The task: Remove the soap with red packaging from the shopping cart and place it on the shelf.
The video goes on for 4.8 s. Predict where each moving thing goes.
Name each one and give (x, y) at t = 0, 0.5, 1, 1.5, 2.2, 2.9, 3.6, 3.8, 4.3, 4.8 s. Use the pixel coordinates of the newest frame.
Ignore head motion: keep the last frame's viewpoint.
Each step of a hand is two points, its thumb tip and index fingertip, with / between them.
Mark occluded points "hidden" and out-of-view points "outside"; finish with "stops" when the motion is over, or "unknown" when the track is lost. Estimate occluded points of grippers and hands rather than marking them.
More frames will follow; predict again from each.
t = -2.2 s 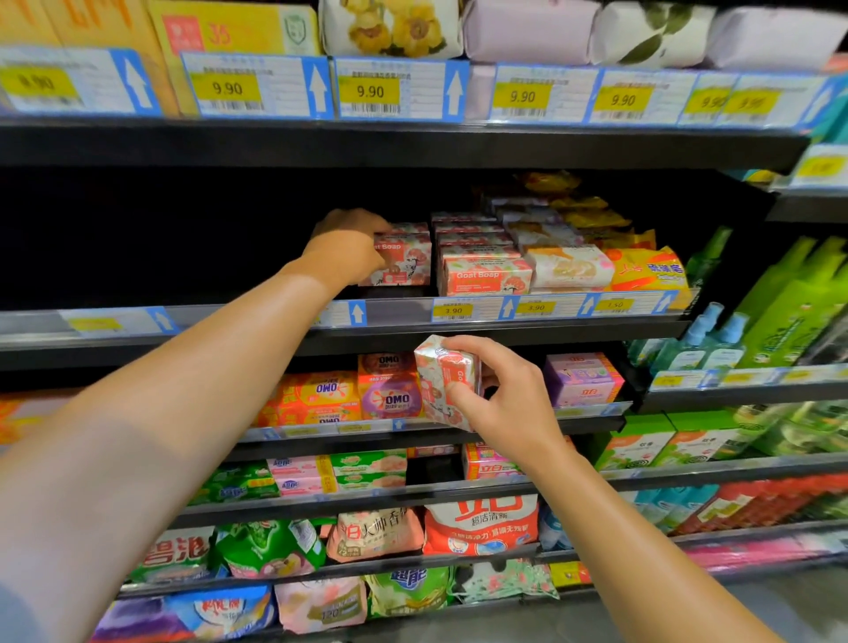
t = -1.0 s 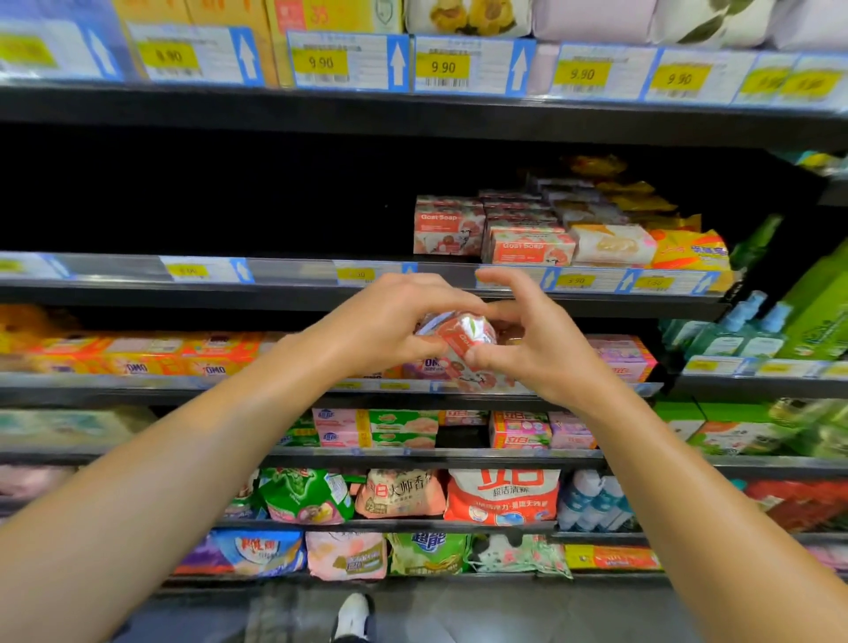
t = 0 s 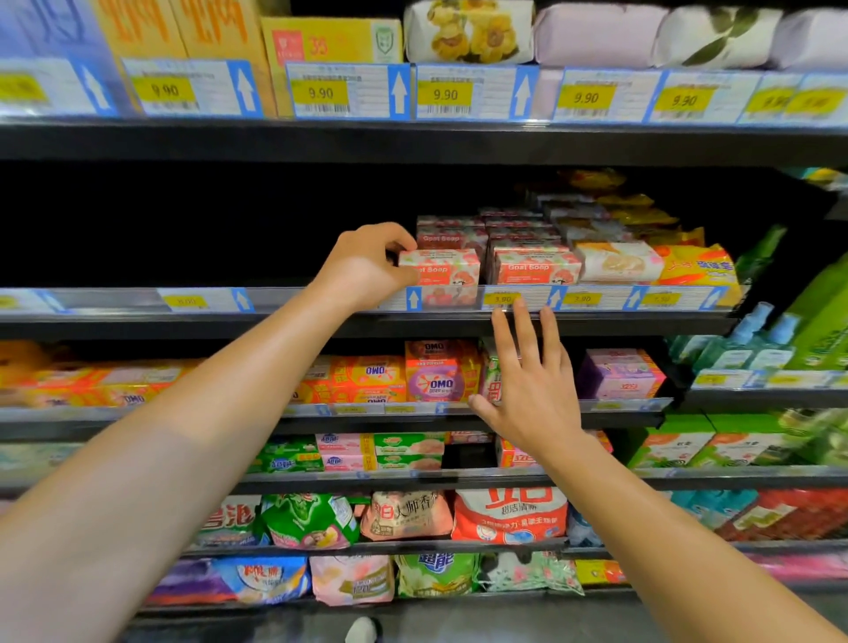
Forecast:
red Goat Soap box: (441, 276) (453, 267) (459, 265) (464, 263) (449, 258) (460, 251) (460, 251) hidden hidden hidden
left hand: (418, 271)/(413, 240) (435, 254)/(430, 226) (454, 259)/(451, 231) (463, 269)/(456, 212) (444, 267)/(445, 204) (480, 269)/(452, 233) (220, 539)/(209, 469) outside outside outside
right hand: (466, 394)/(504, 311) (459, 398)/(504, 308) (457, 398)/(501, 309) (459, 397)/(501, 309) (460, 395)/(503, 308) (462, 383)/(504, 307) (264, 567)/(288, 471) outside/(105, 596) outside outside

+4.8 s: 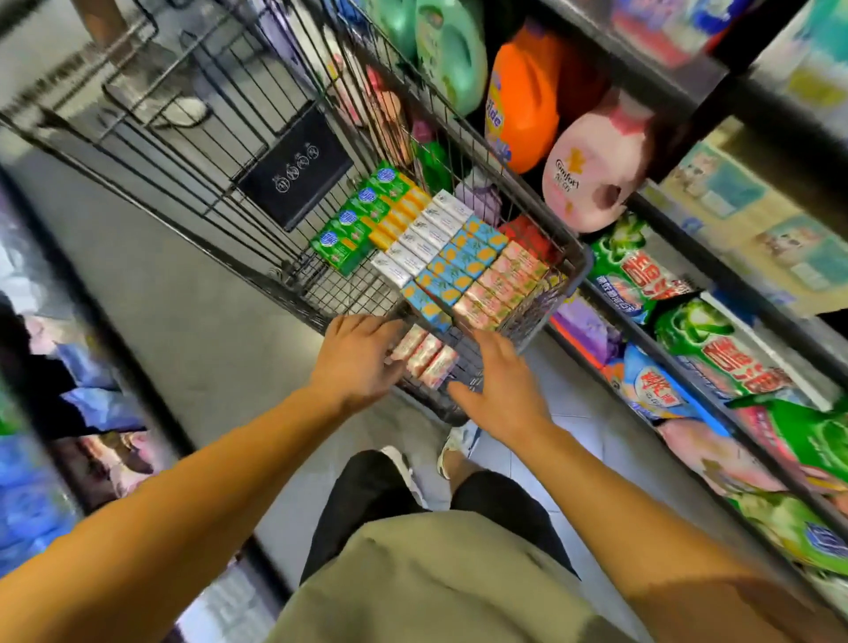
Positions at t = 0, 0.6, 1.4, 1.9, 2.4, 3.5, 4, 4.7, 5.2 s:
red Goat Soap box: (408, 343) (408, 343) (410, 344) (394, 313) (420, 287) outside hidden hidden hidden
red Goat Soap box: (440, 366) (440, 366) (442, 362) (443, 329) (465, 358) outside hidden hidden hidden
left hand: (404, 363)/(399, 323) (396, 321)/(407, 309) (416, 353)/(415, 337) (397, 332)/(401, 305) (453, 249)/(457, 279) outside unknown
right hand: (449, 379)/(476, 325) (425, 338)/(451, 343) (421, 351)/(434, 363) (439, 325)/(442, 326) (460, 365)/(475, 344) outside unknown

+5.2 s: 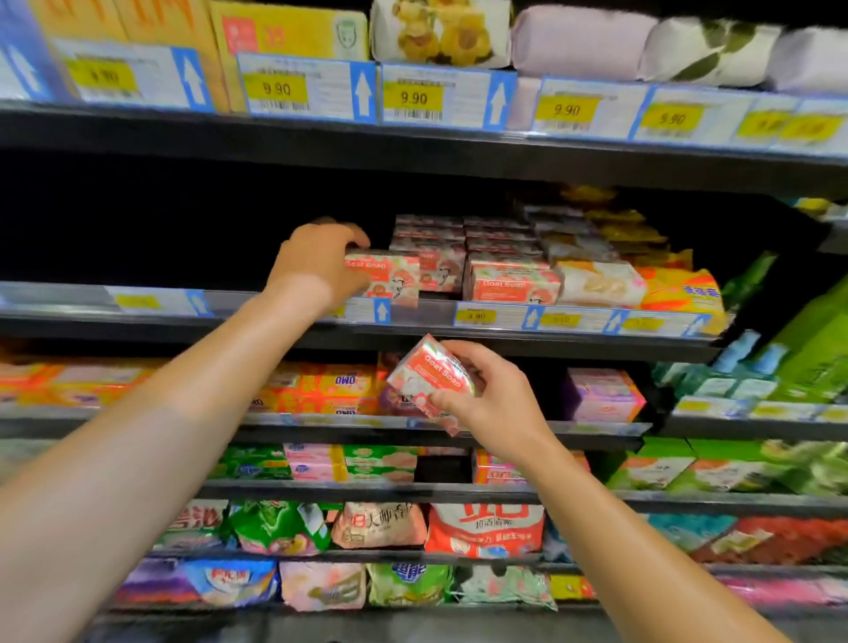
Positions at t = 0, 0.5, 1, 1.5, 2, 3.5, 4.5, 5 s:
red Goat Soap box: (383, 277) (438, 279) (455, 263) stops
red Goat Soap box: (432, 381) (445, 384) (454, 352) (418, 267) (421, 286) (426, 282) (429, 278) (429, 272)
left hand: (367, 274)/(363, 234) (416, 272)/(410, 242) (443, 356)/(447, 302) (403, 264)/(399, 229) (412, 281)/(404, 242) (427, 268)/(420, 243) (420, 262)/(419, 233) (417, 260)/(421, 233)
right hand: (433, 393)/(440, 343) (448, 397)/(453, 346) (446, 378)/(461, 314) (466, 386)/(478, 328) (470, 391)/(479, 334) (466, 395)/(485, 337) stops

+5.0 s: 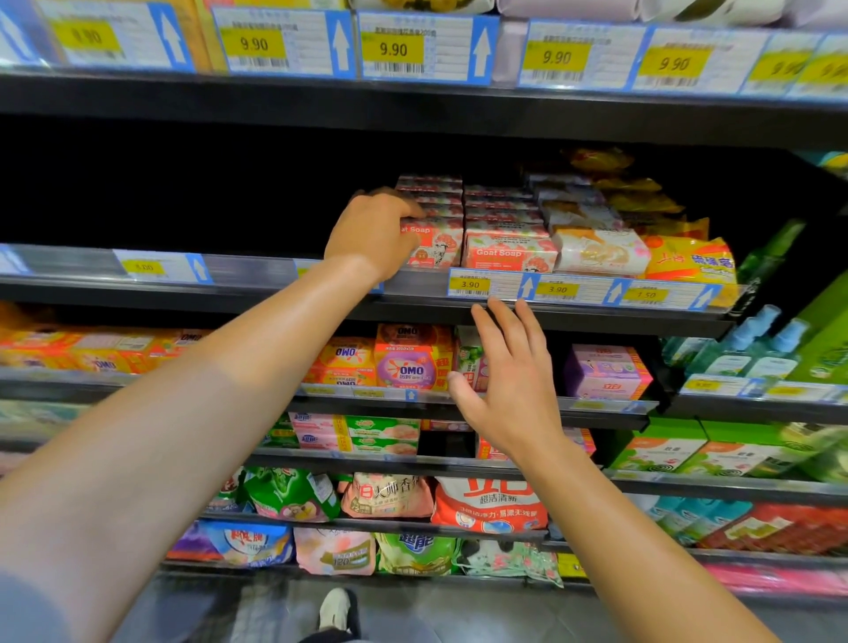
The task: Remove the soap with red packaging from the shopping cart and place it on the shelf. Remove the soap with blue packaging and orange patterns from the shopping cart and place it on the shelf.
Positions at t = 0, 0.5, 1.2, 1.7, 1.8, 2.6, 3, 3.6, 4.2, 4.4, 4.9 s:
red Goat Soap box: (429, 244) (408, 244) stops
left hand: (413, 229)/(417, 202) (414, 241)/(407, 200) (114, 541)/(113, 487) outside outside outside outside outside outside outside outside
right hand: (451, 366)/(480, 306) (445, 371)/(466, 313) (157, 552)/(178, 467) outside outside outside outside outside outside outside outside

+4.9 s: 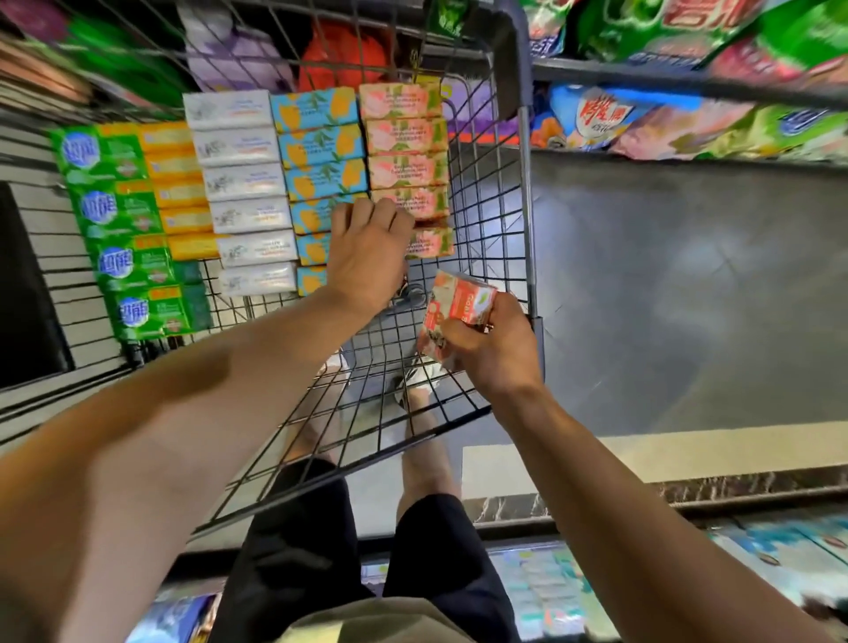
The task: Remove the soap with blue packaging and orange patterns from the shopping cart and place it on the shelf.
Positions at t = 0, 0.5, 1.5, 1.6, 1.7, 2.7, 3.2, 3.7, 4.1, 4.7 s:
red Goat Soap box: (457, 316) (490, 313) hidden hidden hidden hidden hidden hidden hidden hidden
pink and green soap box: (419, 243) (420, 215) hidden hidden hidden hidden hidden hidden hidden hidden
left hand: (387, 269)/(393, 230) (409, 226)/(387, 176) unknown
right hand: (441, 323)/(457, 293) (487, 309)/(525, 276) unknown

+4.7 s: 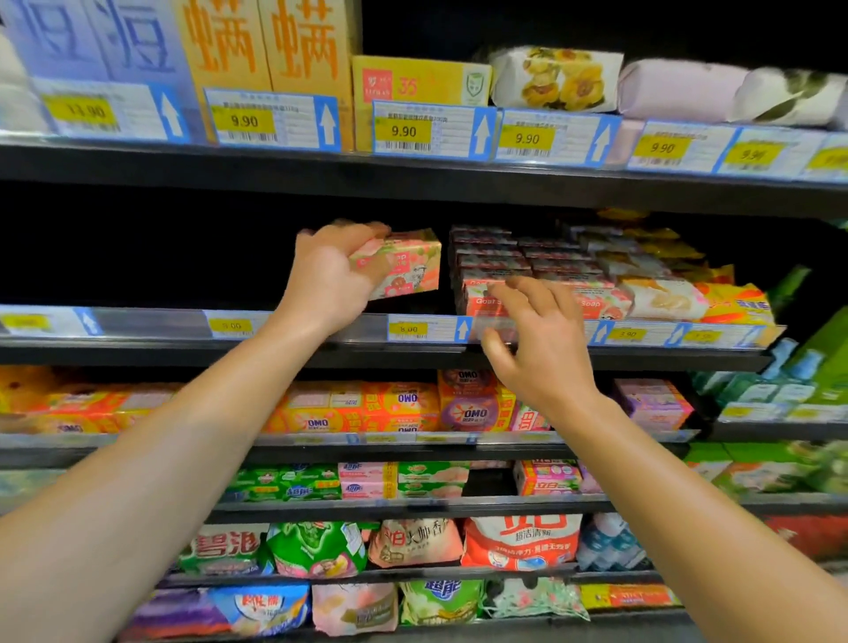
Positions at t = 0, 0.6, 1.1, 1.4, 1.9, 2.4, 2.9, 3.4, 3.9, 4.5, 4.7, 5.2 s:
pink and green soap box: (399, 265) (427, 278) (433, 277) (416, 282) (416, 282) hidden hidden hidden hidden hidden hidden hidden
left hand: (387, 251)/(384, 223) (407, 266)/(416, 247) (413, 274)/(416, 235) (400, 307)/(394, 263) outside/(197, 560) outside unknown
right hand: (492, 327)/(499, 292) (471, 335)/(489, 295) (446, 360)/(478, 309) (424, 394)/(463, 334) outside/(301, 573) outside outside outside outside outside outside outside

